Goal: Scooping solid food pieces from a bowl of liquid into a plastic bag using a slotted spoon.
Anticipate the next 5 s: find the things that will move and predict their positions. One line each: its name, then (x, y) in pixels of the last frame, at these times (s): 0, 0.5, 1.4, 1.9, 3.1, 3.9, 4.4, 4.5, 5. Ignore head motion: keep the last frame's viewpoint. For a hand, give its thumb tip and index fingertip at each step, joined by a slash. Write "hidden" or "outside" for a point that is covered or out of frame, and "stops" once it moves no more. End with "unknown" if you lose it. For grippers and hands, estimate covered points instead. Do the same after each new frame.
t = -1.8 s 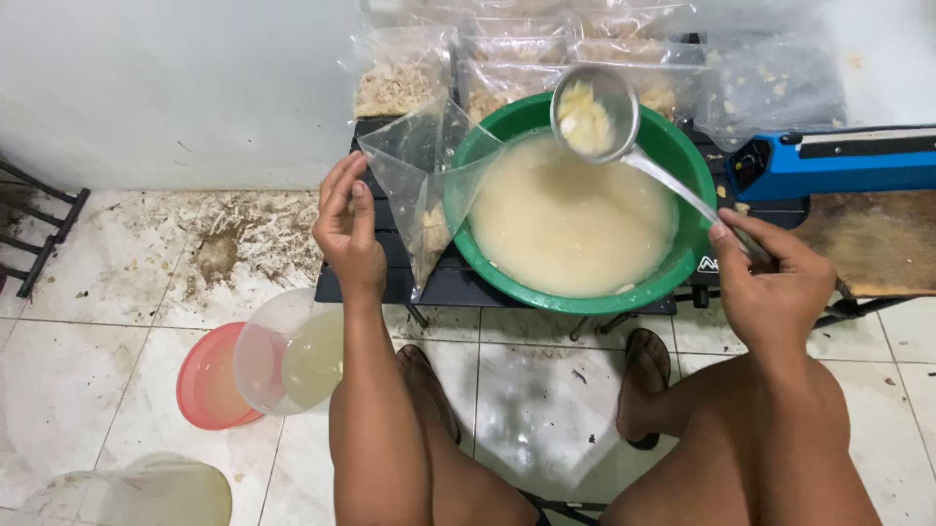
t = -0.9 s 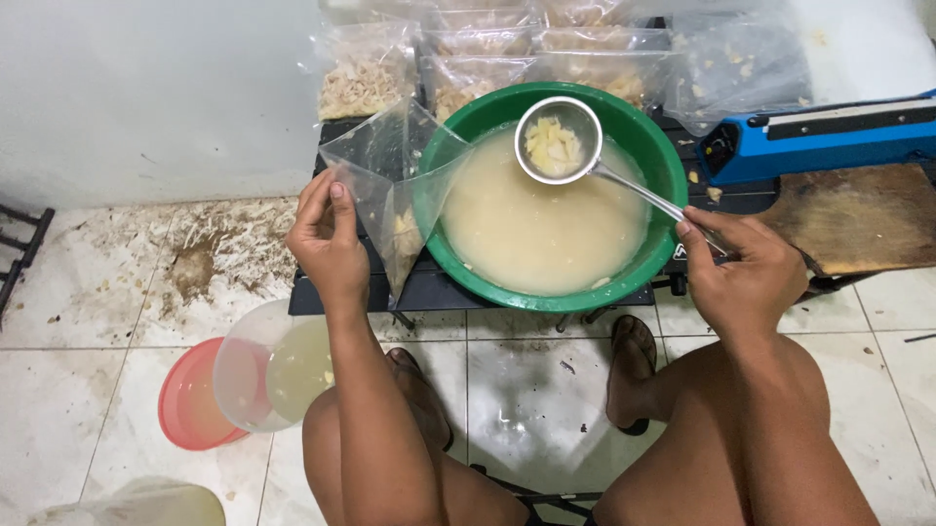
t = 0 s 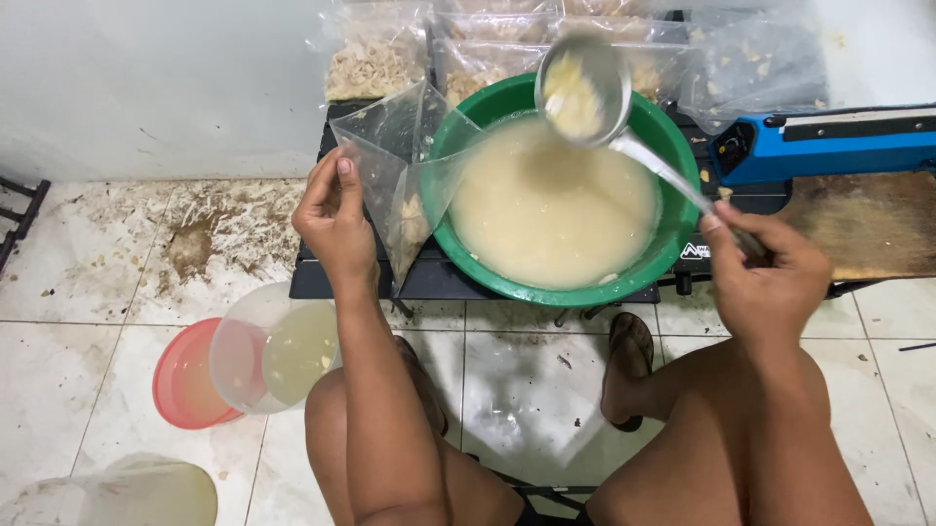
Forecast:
metal strainer spoon: (584, 91) (570, 134) (577, 119) (589, 97) (573, 125) (578, 90) (571, 105) (564, 136) (586, 83)
right hand: (713, 221)/(727, 204) (707, 229)/(719, 214) (707, 228)/(717, 211) (718, 217)/(728, 206) (701, 223)/(713, 208) (706, 217)/(715, 207) (700, 224)/(710, 211) (697, 230)/(708, 216) (715, 225)/(726, 216)

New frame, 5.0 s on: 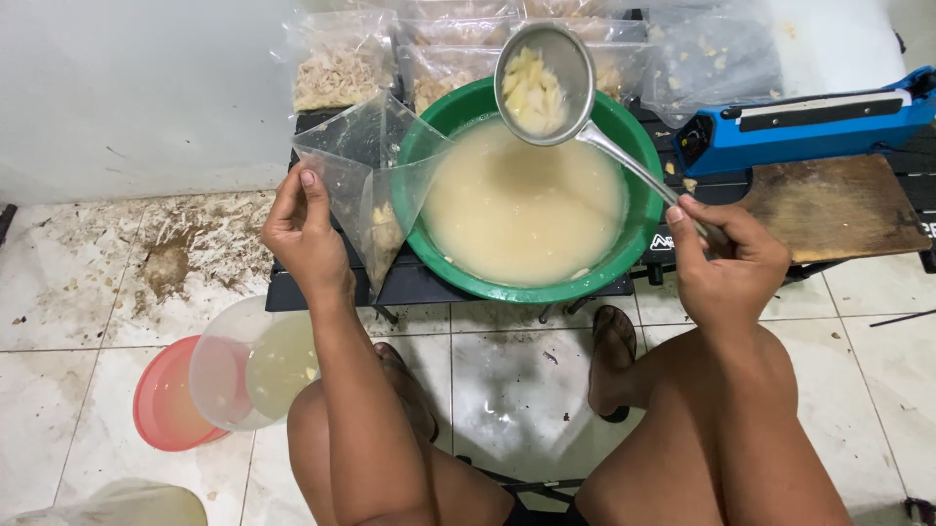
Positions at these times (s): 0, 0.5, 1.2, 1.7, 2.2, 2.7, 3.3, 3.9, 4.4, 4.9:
metal strainer spoon: (546, 83) (541, 103) (547, 100) (548, 100) (548, 101) (548, 96) (551, 90) (540, 105) (542, 110) (536, 90)
left hand: (311, 176)/(308, 161) (311, 178)/(305, 162) (311, 178)/(304, 161) (312, 178)/(305, 163) (313, 178)/(304, 162) (312, 177)/(305, 161) (313, 177)/(307, 161) (318, 179)/(310, 164) (322, 180)/(317, 165) (335, 179)/(332, 163)
right hand: (679, 215)/(688, 206) (677, 210)/(692, 198) (701, 195)/(699, 201) (707, 195)/(704, 200) (705, 196)/(701, 199) (710, 199)/(706, 202) (710, 197)/(714, 197) (693, 197)/(690, 195) (674, 210)/(685, 190) (681, 205)/(685, 195)

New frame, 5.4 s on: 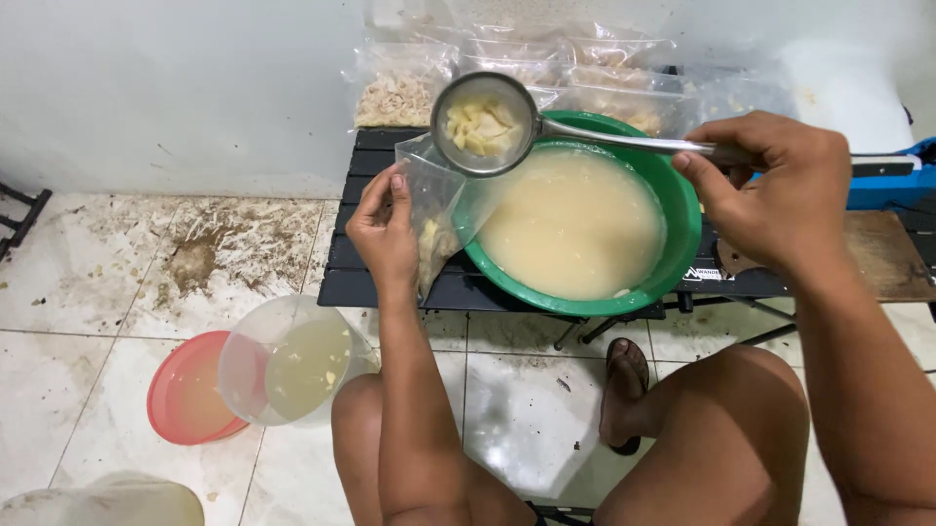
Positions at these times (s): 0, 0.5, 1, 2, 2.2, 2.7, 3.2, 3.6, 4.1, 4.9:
metal strainer spoon: (486, 124) (440, 172) (435, 190) (437, 164) (437, 164) (451, 164) (533, 128) (624, 147) (610, 159) (596, 214)
left hand: (401, 182)/(399, 170) (390, 184)/(388, 169) (359, 184)/(329, 163) (381, 186)/(378, 160) (370, 184)/(372, 157) (382, 189)/(376, 159) (415, 194)/(410, 171) stops
right hand: (690, 163)/(694, 138) (609, 129)/(608, 152) (590, 128)/(580, 154) (619, 148)/(610, 151) (622, 149)/(614, 150) (635, 153)/(640, 159) (728, 189)/(733, 164) (781, 197)/(786, 177) (732, 201)/(723, 195) (765, 227)/(759, 211)

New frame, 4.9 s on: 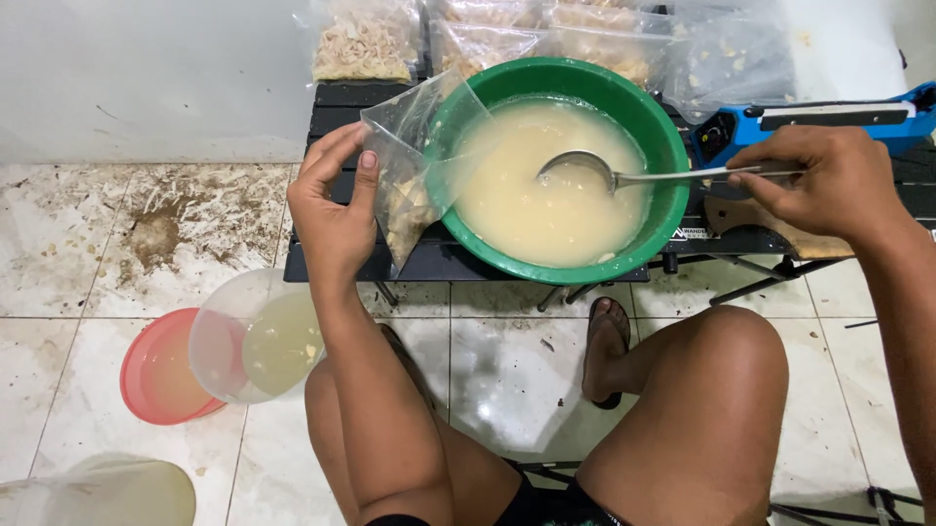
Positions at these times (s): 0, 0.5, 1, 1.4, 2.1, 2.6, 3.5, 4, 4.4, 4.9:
metal strainer spoon: (576, 175) (553, 228) (537, 220) (548, 196) (537, 179) (543, 174) (542, 162) (522, 158) (535, 152) (543, 148)
right hand: (752, 183)/(746, 166) (719, 224)/(715, 210) (706, 224)/(701, 206) (708, 216)/(712, 200) (687, 213)/(687, 203) (694, 208)/(699, 197) (686, 201)/(691, 188) (662, 197)/(668, 186) (675, 200)/(680, 186) (683, 198)/(684, 186)

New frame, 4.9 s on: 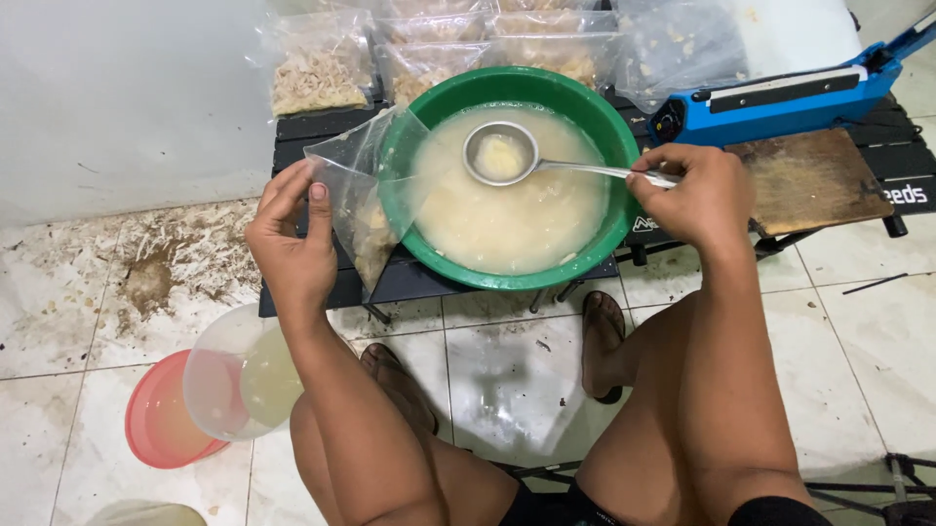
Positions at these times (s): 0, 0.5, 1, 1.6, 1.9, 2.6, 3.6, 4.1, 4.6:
metal strainer spoon: (502, 153) (501, 157) (503, 152) (499, 134) (504, 98) (512, 72) (512, 132) (500, 153) (505, 96)
right hand: (644, 185)/(643, 172) (640, 192)/(641, 180) (642, 187)/(639, 172) (644, 173)/(641, 161) (654, 147)/(658, 132) (665, 136)/(670, 120) (648, 169)/(653, 159) (641, 183)/(642, 171) (654, 151)/(656, 140)

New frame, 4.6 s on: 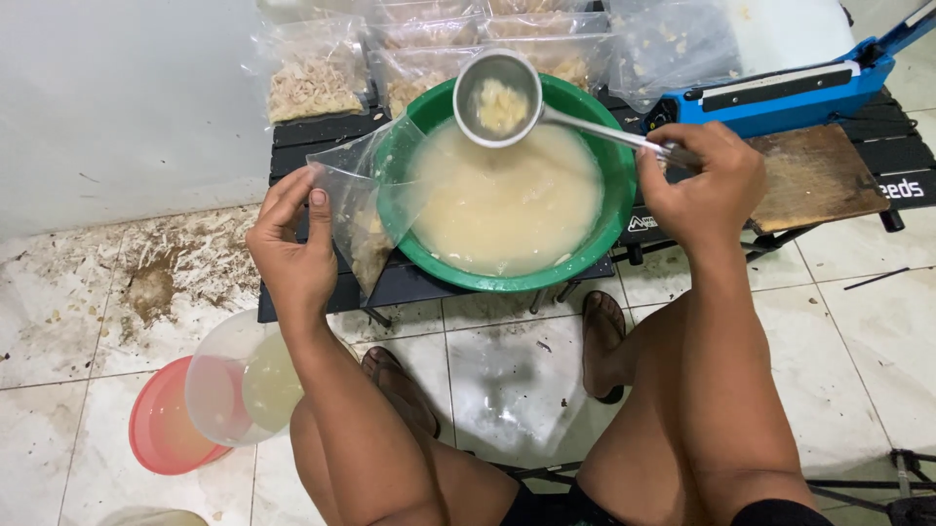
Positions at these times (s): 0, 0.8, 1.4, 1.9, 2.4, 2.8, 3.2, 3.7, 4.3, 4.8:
metal strainer spoon: (499, 98) (518, 48) (515, 37) (503, 96) (500, 64) (498, 64) (492, 99) (502, 98) (500, 106) (498, 98)
left hand: (317, 187)/(320, 167) (325, 193)/(321, 174) (326, 192)/(320, 171) (339, 207)/(318, 204) (360, 237)/(355, 225) (345, 246)/(341, 233) (350, 251)/(345, 239) (346, 257)/(341, 241) (342, 249)/(337, 248) (340, 247)/(336, 247)
right hand: (648, 149)/(649, 138) (675, 130)/(684, 115) (674, 127)/(683, 116) (652, 153)/(658, 144) (648, 158)/(660, 144) (643, 159)/(652, 150) (636, 167)/(642, 155) (641, 168)/(651, 158) (640, 174)/(646, 161) (639, 171)/(643, 160)

